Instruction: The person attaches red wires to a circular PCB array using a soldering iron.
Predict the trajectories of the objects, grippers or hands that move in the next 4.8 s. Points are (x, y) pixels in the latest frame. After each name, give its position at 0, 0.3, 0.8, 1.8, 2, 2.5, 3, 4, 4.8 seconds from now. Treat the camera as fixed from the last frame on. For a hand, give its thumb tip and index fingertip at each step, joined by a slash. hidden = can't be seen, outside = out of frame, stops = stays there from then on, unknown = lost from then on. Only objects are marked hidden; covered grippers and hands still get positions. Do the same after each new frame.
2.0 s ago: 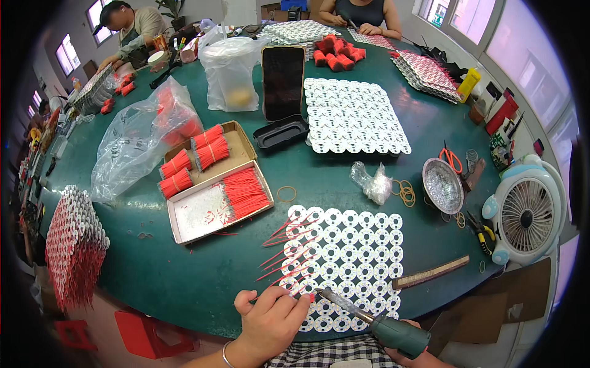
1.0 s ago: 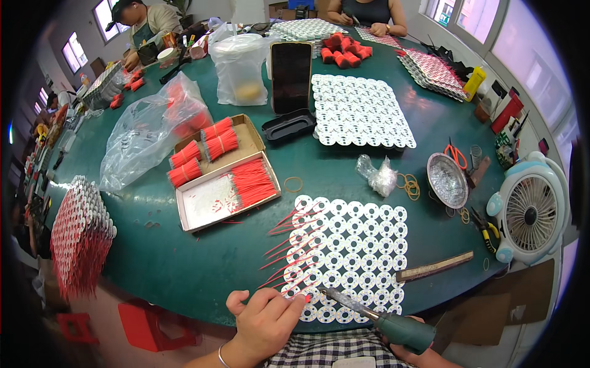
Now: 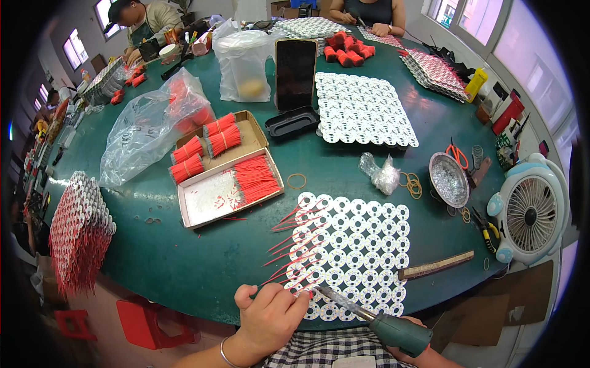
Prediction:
green soldering gun: (388, 328) (395, 330) (391, 332) (400, 319) (394, 330) (385, 334) (400, 330) (402, 330) (551, 131)
small bunch of red wires: (308, 294) (310, 295) (312, 300) (305, 317) (305, 315) (306, 312) (309, 316) (310, 316) (337, 218)
right hand: (377, 346)/(387, 319) (384, 347)/(394, 321) (382, 349)/(392, 324) (394, 338)/(381, 322) (388, 345)/(387, 334) (382, 345)/(381, 338) (397, 347)/(394, 335) (393, 347)/(392, 333) (552, 170)/(551, 148)

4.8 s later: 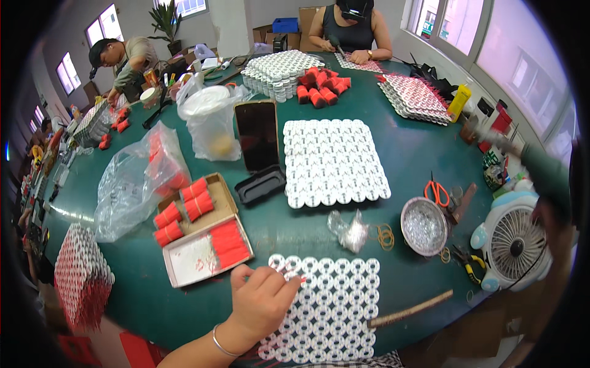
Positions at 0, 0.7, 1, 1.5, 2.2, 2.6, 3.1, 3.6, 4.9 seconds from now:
green soldering gun: (539, 167) (379, 290) (373, 292) (393, 286) (383, 297) (378, 297) (394, 292) (376, 309) (370, 313)
small bunch of red wires: (301, 280) (306, 270) (307, 270) (305, 268) (310, 271) (309, 273) (307, 272) (305, 283) (304, 283)
left hand: (290, 288)/(296, 283) (296, 278)/(302, 271) (296, 278)/(302, 271) (297, 278)/(302, 271) (300, 281)/(306, 274) (300, 279)/(304, 277) (302, 278)/(304, 277) (294, 291)/(300, 285) (296, 291)/(301, 285)
right hand: (537, 213)/(538, 185) (383, 306)/(385, 292) (377, 310)/(379, 294) (390, 305)/(385, 289) (386, 317)/(385, 296) (384, 317)/(384, 295) (390, 314)/(387, 302) (378, 328)/(378, 312) (367, 337)/(378, 308)

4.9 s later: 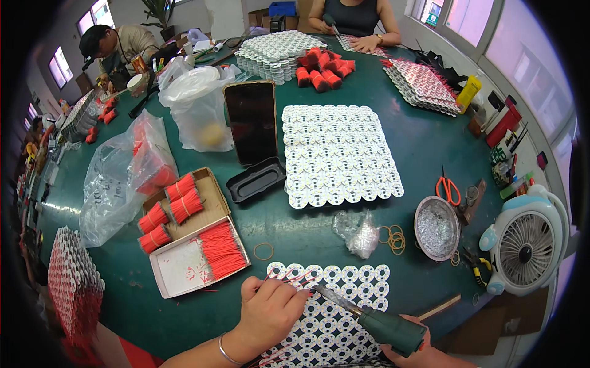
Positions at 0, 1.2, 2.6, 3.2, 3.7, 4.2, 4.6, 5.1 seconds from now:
green soldering gun: (378, 324) (383, 329) (382, 337) (381, 339) (388, 342) (381, 344) (396, 339) (379, 350)
small bunch of red wires: (308, 293) (313, 297) (306, 310) (307, 310) (312, 314) (312, 313) (308, 316) (304, 322)
left hand: (298, 301)/(304, 295) (304, 306)/(309, 301) (297, 319)/(302, 313) (298, 318)/(302, 313) (302, 322)/(307, 316) (307, 320)/(307, 318) (300, 325)/(306, 320) (295, 331)/(300, 326)
right hand: (374, 348)/(387, 319) (383, 348)/(391, 327) (377, 356)/(392, 330) (377, 358)/(387, 333) (381, 361)/(398, 334) (378, 360)/(389, 338) (384, 356)/(385, 342) (374, 366)/(387, 344)

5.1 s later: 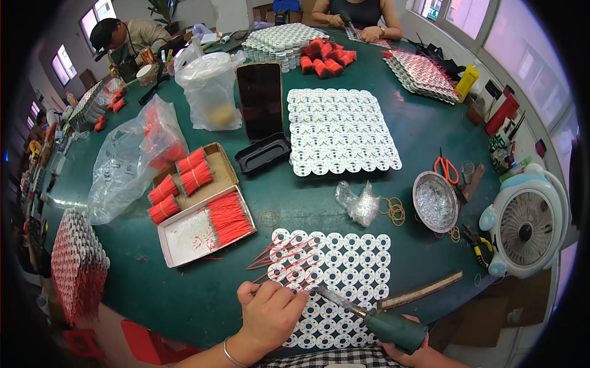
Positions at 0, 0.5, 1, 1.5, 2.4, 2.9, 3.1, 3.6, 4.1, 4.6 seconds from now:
green soldering gun: (382, 325) (388, 330) (385, 332) (381, 333) (382, 318) (397, 316) (413, 321) (382, 344) (376, 345) (409, 296)
small bunch of red wires: (307, 293) (307, 292) (313, 299) (312, 299) (315, 281) (314, 281) (313, 282) (308, 295) (303, 307) hidden
left hand: (298, 302)/(303, 296) (297, 302)/(303, 296) (301, 309)/(308, 302) (303, 306)/(309, 304) (301, 293)/(309, 285) stops
right hand: (377, 342)/(390, 318) (379, 346)/(390, 320) (379, 350)/(391, 327) (379, 353)/(386, 331) (378, 339)/(393, 313) (384, 335)/(391, 317) (395, 336)/(394, 323) (368, 358)/(372, 345) (364, 360)/(378, 339) (406, 323)/(396, 292)

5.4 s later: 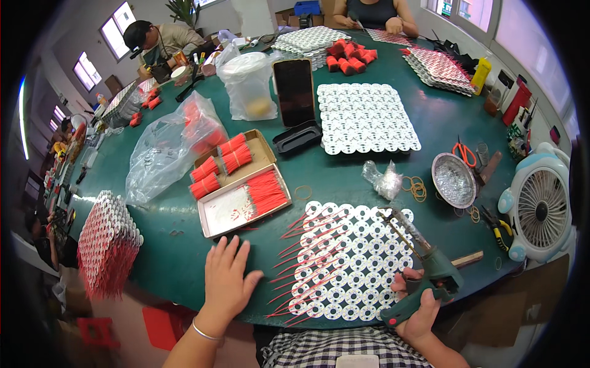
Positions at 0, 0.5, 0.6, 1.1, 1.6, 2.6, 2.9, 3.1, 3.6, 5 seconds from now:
green soldering gun: (435, 267) (435, 265) (433, 263) (441, 280) (410, 325) (404, 325) (403, 325) (423, 315) (442, 289) (437, 291)
left hand: (261, 274)/(248, 245) (248, 239)/(247, 238) (246, 239)/(245, 240) (322, 292)/(327, 287) (324, 295)/(333, 290) (326, 294)/(334, 290) (327, 292)/(335, 288) (324, 293)/(332, 290) (261, 195)/(261, 190) (257, 192)/(257, 183)
right hand: (429, 290)/(417, 269) (431, 289)/(422, 266) (429, 290)/(421, 267) (436, 304)/(423, 279) (403, 342)/(401, 329) (398, 340)/(402, 325) (395, 340)/(398, 325) (408, 339)/(399, 325) (441, 311)/(432, 294) (433, 312)/(428, 291)

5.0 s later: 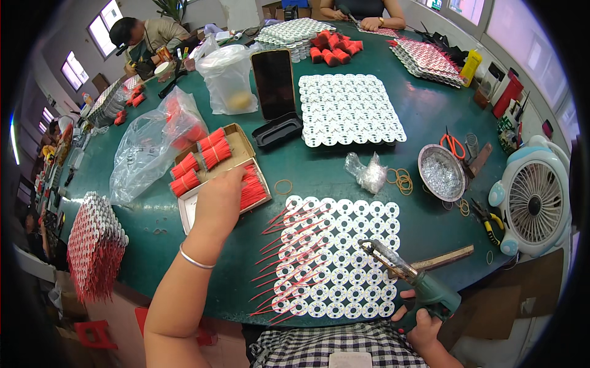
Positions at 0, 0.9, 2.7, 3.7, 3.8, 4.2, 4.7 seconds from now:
green soldering gun: (426, 287) (437, 314) (419, 318) (404, 321) (414, 319) (454, 256) (450, 272)
small bunch of red wires: hidden (298, 307) (319, 305) (321, 299) (322, 299) (314, 325) hidden
left hand: (238, 187)/(238, 178) (293, 307)/(300, 301) (311, 311)/(315, 307) (313, 307)/(318, 303) (313, 306)/(318, 302) (307, 324)/(316, 319) outside
right hand: (422, 309)/(417, 287) (435, 339)/(417, 316) (420, 340)/(412, 317) (394, 346)/(399, 322) (411, 337)/(406, 315) (454, 285)/(435, 260) (450, 295)/(436, 277)

